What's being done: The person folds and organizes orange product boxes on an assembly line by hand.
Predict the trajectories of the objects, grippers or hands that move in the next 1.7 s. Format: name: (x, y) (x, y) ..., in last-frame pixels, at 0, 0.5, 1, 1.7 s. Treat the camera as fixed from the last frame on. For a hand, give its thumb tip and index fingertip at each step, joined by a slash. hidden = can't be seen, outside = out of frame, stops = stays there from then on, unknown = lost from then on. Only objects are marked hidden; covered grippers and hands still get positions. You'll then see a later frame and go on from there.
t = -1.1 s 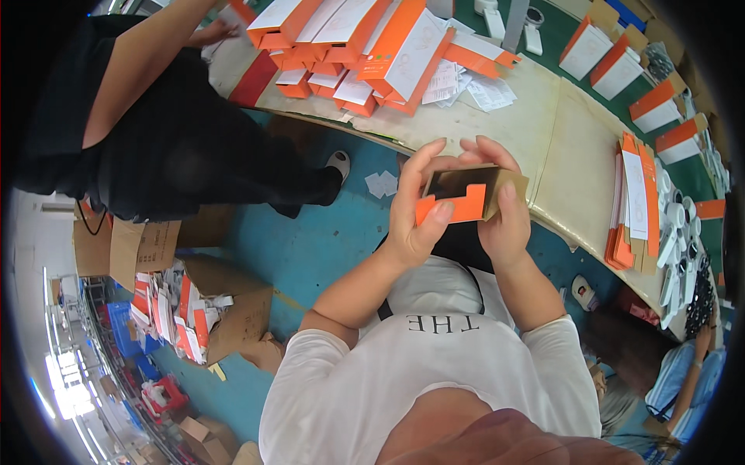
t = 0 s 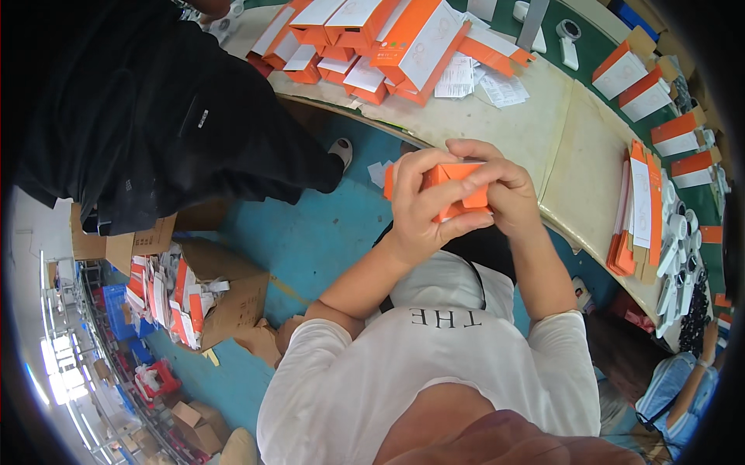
orange and white product box: (452, 191) (456, 177) (439, 159) (433, 169)
white handheld device with round dark head: (568, 43) (568, 43) (568, 43) (678, 89)
left hand: (487, 220)/(466, 180) (486, 208)/(459, 179) (440, 158)/(432, 149) (414, 140)/(412, 133)
right hand: (484, 184)/(472, 175) (469, 178)/(451, 138) (559, 60)/(576, 55) (591, 59)/(595, 63)

